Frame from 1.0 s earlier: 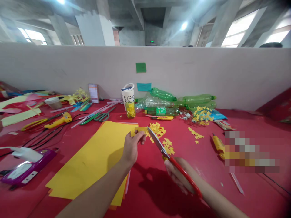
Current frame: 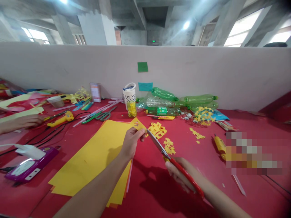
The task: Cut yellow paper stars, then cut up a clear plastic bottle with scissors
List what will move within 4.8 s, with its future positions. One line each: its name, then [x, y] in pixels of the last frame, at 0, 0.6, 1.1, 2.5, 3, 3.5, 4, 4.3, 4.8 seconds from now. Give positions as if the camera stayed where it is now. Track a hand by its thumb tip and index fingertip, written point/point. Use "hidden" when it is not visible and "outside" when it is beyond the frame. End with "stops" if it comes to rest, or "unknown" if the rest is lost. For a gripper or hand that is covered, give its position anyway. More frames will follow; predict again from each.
small yellow paper strip: [138, 125] [143, 121] [143, 122] [139, 124] [140, 126] [139, 126] [140, 126] [142, 123] [145, 122]

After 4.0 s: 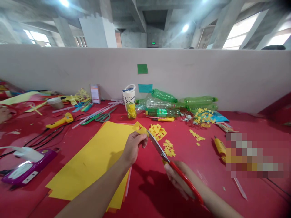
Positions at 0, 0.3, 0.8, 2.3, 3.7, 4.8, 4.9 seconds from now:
small yellow paper strip: [140, 128] [142, 125] [144, 124] [149, 129] [147, 126] stops

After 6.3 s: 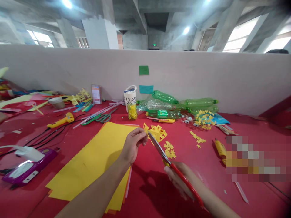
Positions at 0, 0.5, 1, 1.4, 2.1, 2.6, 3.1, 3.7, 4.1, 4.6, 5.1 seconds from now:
left hand: [145, 133]/[145, 136] [146, 134]/[145, 136] [145, 136]/[144, 137] [145, 134]/[143, 137] [144, 133]/[143, 136] [145, 134]/[143, 138] [145, 134]/[143, 138] [144, 134]/[143, 138] [146, 135]/[145, 140] [143, 138]/[139, 142] [144, 137]/[141, 141]
right hand: [161, 166]/[173, 179] [165, 166]/[172, 180] [166, 165]/[175, 180] [165, 166]/[176, 178] [165, 164]/[175, 178] [165, 165]/[174, 180] [164, 165]/[175, 179] [166, 164]/[175, 179] [168, 165]/[174, 179] stops

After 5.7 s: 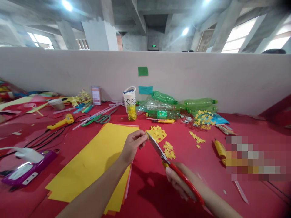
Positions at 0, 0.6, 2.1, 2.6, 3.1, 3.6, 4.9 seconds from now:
red and yellow handled scissors: [166, 160] [166, 161] [234, 140] [226, 138] [192, 118] [191, 124] [201, 156]
pile of yellow paper scraps: [156, 134] [156, 134] [156, 134] [161, 133] [156, 128] [159, 128] [155, 119]
left hand: [147, 135]/[146, 141] [147, 136]/[146, 143] [170, 154]/[167, 157] [159, 148]/[155, 133] [142, 130]/[146, 120] [155, 140]/[159, 130] [129, 165]/[127, 148]
right hand: [163, 166]/[171, 180] [162, 165]/[171, 180] [191, 141]/[195, 143] [185, 143]/[188, 146] [173, 142]/[177, 142] [180, 135]/[184, 138] [204, 172]/[201, 164]

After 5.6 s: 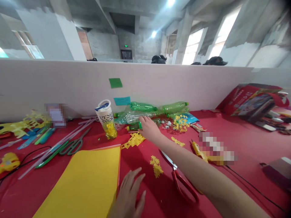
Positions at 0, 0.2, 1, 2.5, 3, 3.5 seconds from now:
clear plastic bottle: [136, 117] [138, 118] [123, 147] [102, 158] [119, 159] [119, 159]
green plastic bottle: [143, 107] [143, 107] [143, 107] [164, 122] [151, 111] [151, 114]
yellow utility knife: [150, 132] [150, 132] hidden hidden hidden [153, 116]
left hand: [142, 189]/[145, 173] [137, 189]/[140, 173] [125, 173]/[116, 164] [95, 202]/[106, 190] [114, 200]/[120, 194] [114, 195]/[120, 189]
right hand: [141, 129]/[140, 121] [134, 123]/[132, 114] [146, 125]/[142, 121] [170, 133]/[175, 127] [167, 117]/[162, 109] [147, 121]/[147, 121]

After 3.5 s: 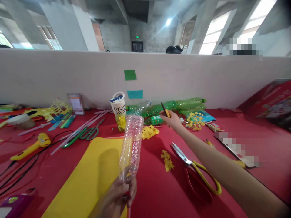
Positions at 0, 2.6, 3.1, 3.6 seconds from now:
red and yellow handled scissors: [190, 163] [190, 163] [194, 167] [198, 169]
clear plastic bottle: [131, 148] hidden [151, 199] [135, 188]
left hand: [129, 180]/[134, 176] outside/[137, 215] outside/[138, 194] [122, 198]/[131, 181]

